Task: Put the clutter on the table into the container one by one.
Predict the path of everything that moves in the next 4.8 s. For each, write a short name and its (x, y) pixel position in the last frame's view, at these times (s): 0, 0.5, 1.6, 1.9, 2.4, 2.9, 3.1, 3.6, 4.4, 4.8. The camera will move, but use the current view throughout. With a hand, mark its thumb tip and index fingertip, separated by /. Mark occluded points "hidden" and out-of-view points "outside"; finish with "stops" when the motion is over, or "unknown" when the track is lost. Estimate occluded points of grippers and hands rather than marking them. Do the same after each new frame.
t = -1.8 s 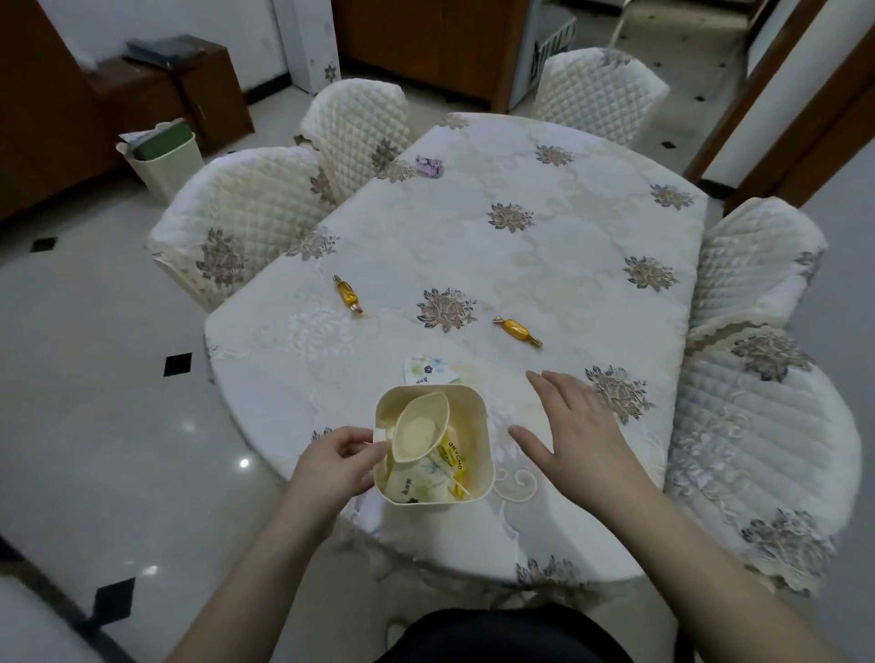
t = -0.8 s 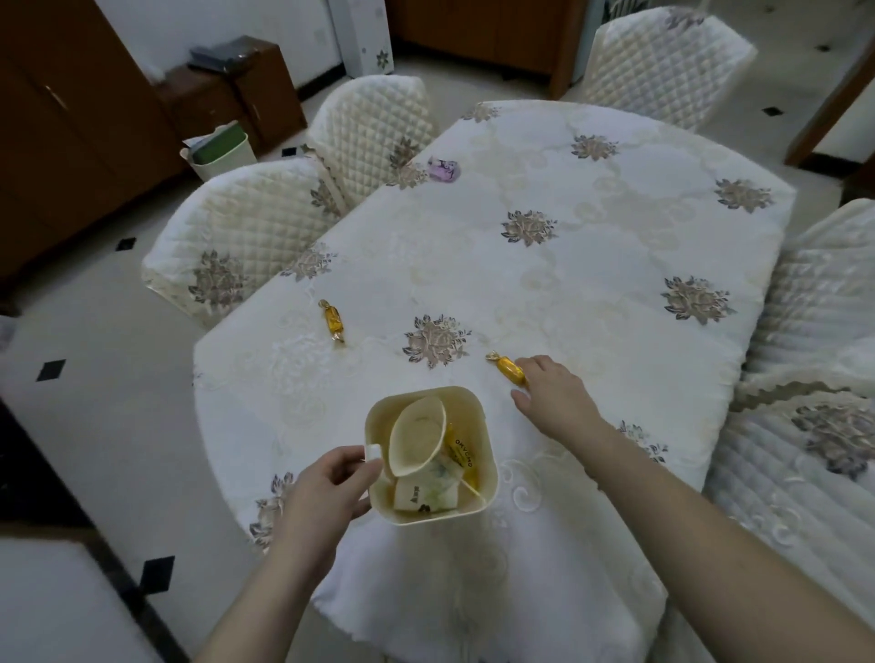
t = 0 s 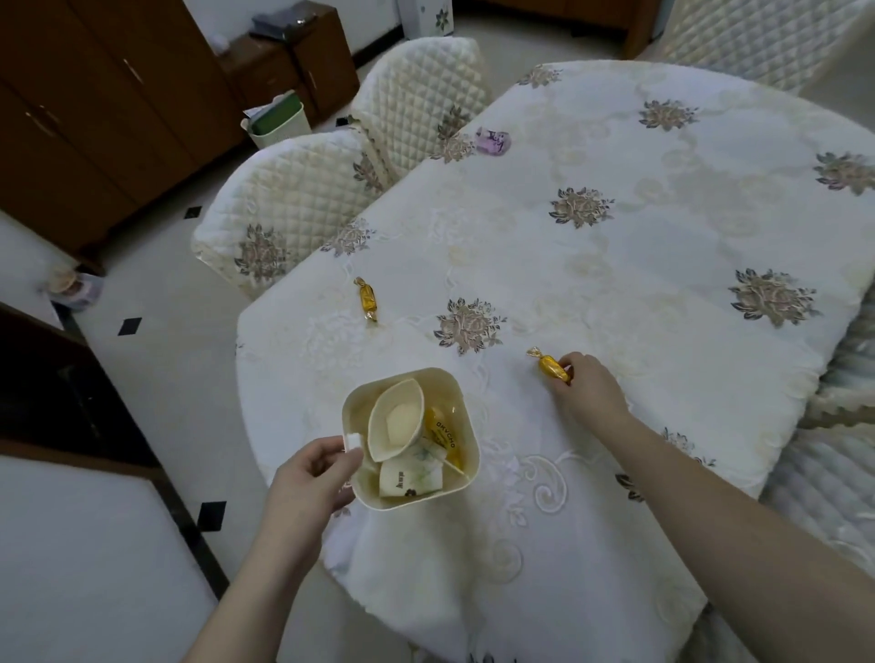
cream plastic bin: (410, 439) (440, 462) (325, 487) (298, 493) (285, 482) (286, 469) (287, 466) (286, 460) (296, 469) (289, 471)
gold-wrapped candy: (552, 366) (501, 450) (281, 538) (251, 540) (240, 530) (252, 522) (252, 520) (254, 514) (261, 519) (251, 535)
flattened floral paper cup: (397, 416) (397, 416) (397, 416) (397, 416) (397, 416) (397, 416) (397, 416) (401, 411) (218, 482) (203, 547)
left hand: (357, 451)/(362, 447) (380, 470)/(379, 465) (266, 487)/(276, 477) (242, 489)/(252, 480) (227, 482)/(235, 470) (226, 473)/(235, 467) (227, 473)/(237, 468) (230, 468)/(237, 462) (240, 476)/(245, 468) (235, 486)/(241, 479)
right hand: (551, 375)/(557, 369) (504, 469)/(500, 448) (363, 515)/(373, 471) (344, 521)/(358, 477) (381, 493)/(394, 455) (410, 425)/(423, 397) (404, 412)/(419, 379) (406, 417)/(431, 386) (292, 475)/(278, 452) (261, 541)/(248, 509)

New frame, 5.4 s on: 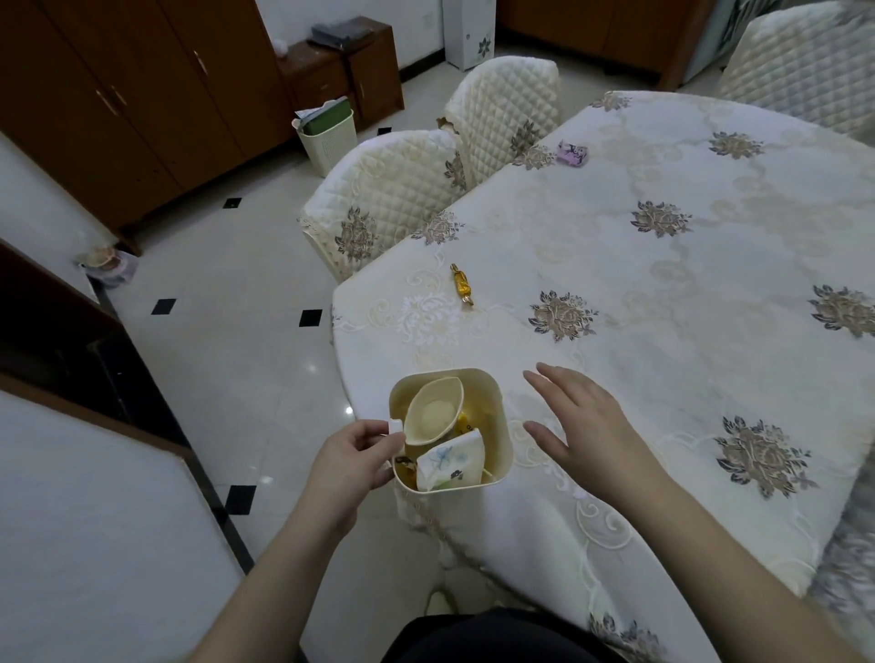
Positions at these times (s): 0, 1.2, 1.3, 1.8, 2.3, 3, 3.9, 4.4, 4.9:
cream plastic bin: (450, 431) (262, 443) (225, 438) (191, 389) (277, 302) (366, 257) (376, 231) (374, 217) (380, 232)
gold-wrapped candy: (407, 470) (222, 492) (186, 488) (149, 432) (236, 323) (332, 260) (346, 226) (343, 215) (349, 231)
gold-wrapped candy: (461, 284) (461, 284) (461, 284) (461, 284) (461, 284) (461, 284) (461, 284) (465, 281) (432, 226)
flattened floral paper cup: (450, 462) (214, 476) (166, 472) (109, 409) (218, 289) (320, 225) (329, 189) (334, 177) (334, 195)
left hand: (402, 432)/(396, 426) (205, 459)/(214, 453) (167, 454)/(178, 447) (137, 397)/(147, 392) (235, 298)/(241, 294) (340, 241)/(346, 241) (357, 208)/(369, 218) (351, 201)/(358, 199) (360, 214)/(366, 214)
right hand: (527, 421)/(529, 378) (350, 393)/(356, 353) (317, 387)/(325, 348) (289, 357)/(306, 324) (372, 299)/(392, 270) (430, 277)/(456, 256) (442, 276)/(465, 266) (465, 289)/(471, 289) (424, 228)/(434, 227)

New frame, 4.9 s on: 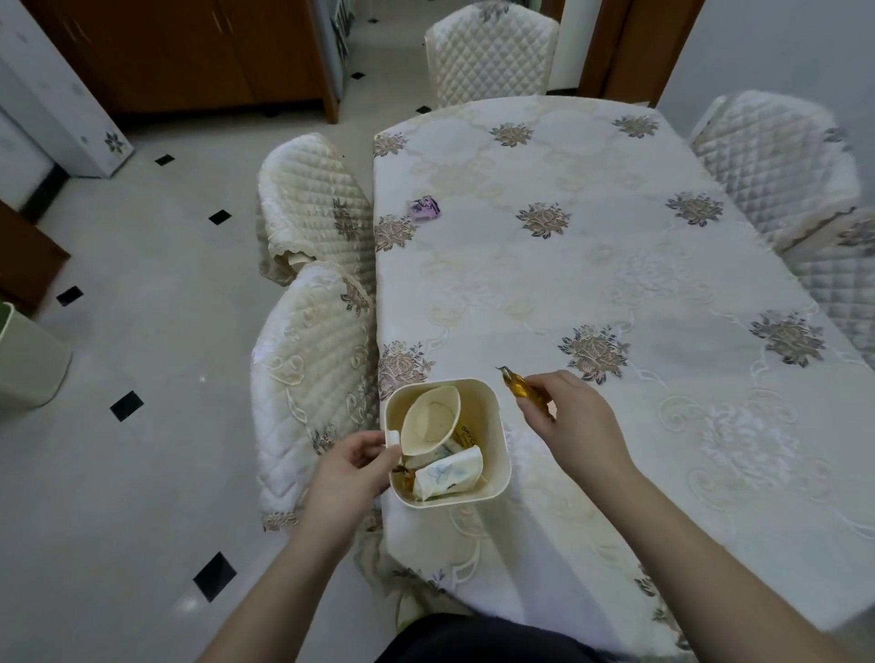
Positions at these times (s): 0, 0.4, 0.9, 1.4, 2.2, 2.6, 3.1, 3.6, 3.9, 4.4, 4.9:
cream plastic bin: (446, 443) (457, 445) (453, 461) (453, 459) (454, 453) (433, 466) (410, 515) (276, 651) outside outside outside
gold-wrapped candy: (405, 480) (417, 484) (409, 500) (414, 501) (412, 499) (394, 521) (370, 578) outside outside outside outside
gold-wrapped candy: (521, 388) (507, 429) (491, 446) (481, 436) (468, 441) (449, 454) (427, 496) (302, 619) outside outside outside
flattened floral paper cup: (448, 474) (461, 479) (454, 494) (460, 494) (457, 488) (441, 504) (420, 556) outside outside outside outside
left hand: (396, 446)/(397, 438) (408, 450)/(405, 441) (409, 466)/(402, 454) (402, 467)/(404, 457) (398, 462)/(400, 452) (375, 485)/(377, 471) (348, 533)/(354, 523) outside/(207, 662) outside outside outside
right hand: (522, 398)/(521, 387) (499, 432)/(505, 414) (514, 435)/(520, 415) (501, 469)/(503, 458) (533, 452)/(536, 413) (508, 451)/(511, 405) (465, 468)/(465, 419) (292, 544)/(305, 471) (111, 628)/(144, 541) outside outside/(9, 446)

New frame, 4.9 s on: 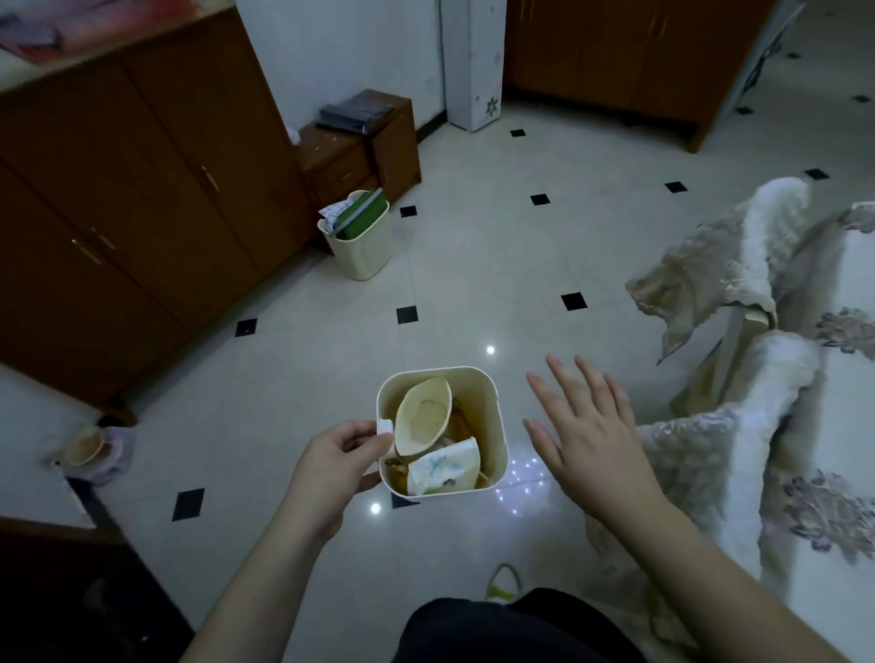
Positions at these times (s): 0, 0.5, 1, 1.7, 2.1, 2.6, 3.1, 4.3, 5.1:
cream plastic bin: (442, 433) (460, 336) (432, 254) (553, 191) (627, 146) (710, 123) (802, 107) outside (874, 212)
gold-wrapped candy: (396, 473) (420, 360) (393, 269) (515, 199) (591, 156) (673, 128) (760, 106) (852, 192) (832, 197)
gold-wrapped candy: (459, 424) (477, 330) (443, 250) (566, 189) (651, 148) (738, 131) (825, 116) outside outside
flattened floral paper cup: (444, 468) (460, 364) (423, 273) (543, 208) (621, 164) (699, 140) (778, 121) (870, 214) (853, 218)
left hand: (387, 435)/(391, 429) (415, 332)/(420, 330) (397, 247)/(399, 246) (519, 182)/(524, 181) (591, 135)/(598, 138) (679, 108)/(682, 113) (776, 89)/(785, 91) (873, 179)/outside (851, 184)/(857, 189)
right hand: (531, 417)/(538, 381) (532, 324)/(543, 301) (488, 244)/(508, 232) (611, 197)/(632, 191) (701, 165)/(725, 154) (778, 154)/(809, 154) (836, 148)/outside outside outside

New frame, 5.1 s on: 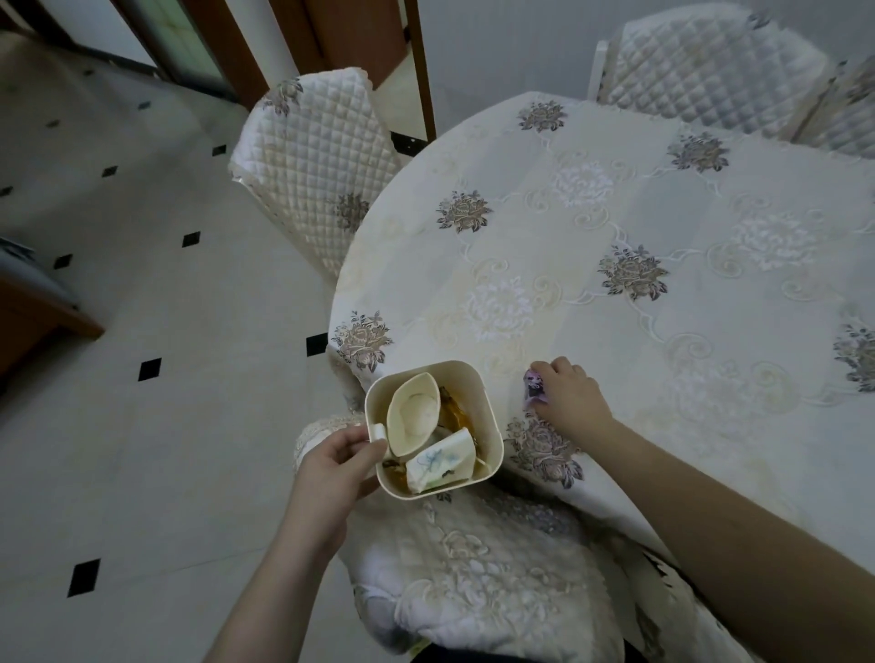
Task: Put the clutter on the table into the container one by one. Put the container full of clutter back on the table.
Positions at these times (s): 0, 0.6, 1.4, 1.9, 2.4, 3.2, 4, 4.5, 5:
cream plastic bin: (433, 431) (444, 430) (448, 456) (449, 460) (450, 441) (531, 429) (516, 442) (489, 446) (385, 520)
gold-wrapped candy: (395, 472) (401, 472) (398, 495) (401, 501) (403, 487) (458, 444) hidden hidden hidden
gold-wrapped candy: (455, 414) (462, 414) (462, 442) (461, 446) hidden hidden hidden hidden hidden
flattened floral paper cup: (440, 461) (448, 462) (447, 490) (450, 495) (454, 479) (531, 440) (514, 434) (468, 418) (337, 507)
purple wrapper: (535, 387) (525, 386) (487, 421) (479, 440) (481, 424) (576, 405) (591, 422) hidden hidden
left hand: (381, 444)/(385, 432) (390, 439)/(394, 428) (393, 461)/(393, 449) (395, 466)/(395, 453) (389, 451)/(394, 442) (429, 409)/(450, 397) (452, 492)/(418, 430) (407, 472)/(375, 431) outside/(308, 471)
right hand: (531, 401)/(535, 371) (524, 405)/(522, 369) (508, 452)/(482, 405) (479, 456)/(475, 405) (539, 468)/(539, 379) (561, 523)/(561, 385) (621, 427)/(563, 394) (563, 478)/(533, 402) (487, 521)/(458, 440)

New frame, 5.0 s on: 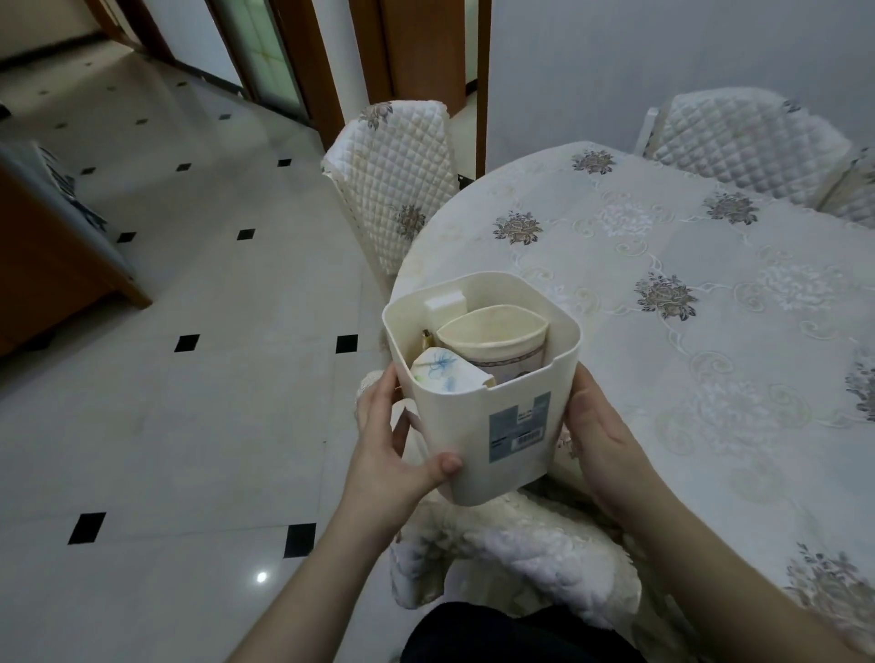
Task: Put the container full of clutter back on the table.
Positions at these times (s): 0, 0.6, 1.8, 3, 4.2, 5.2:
cream plastic bin: (484, 387) (230, 488) (27, 409) (91, 223) (341, 122) (426, 174)
flattened floral paper cup: (448, 372) (175, 448) outside (68, 212) (335, 110) (435, 163)
left hand: (465, 462)/(412, 362) (135, 561)/(170, 446) outside (48, 228)/(54, 209) (317, 120)/(336, 107) (413, 160)/(453, 160)
right hand: (572, 382)/(539, 349) (266, 496)/(299, 405) (76, 410)/(93, 346) (127, 234)/(131, 204) (349, 137)/(373, 117) (422, 182)/(441, 186)

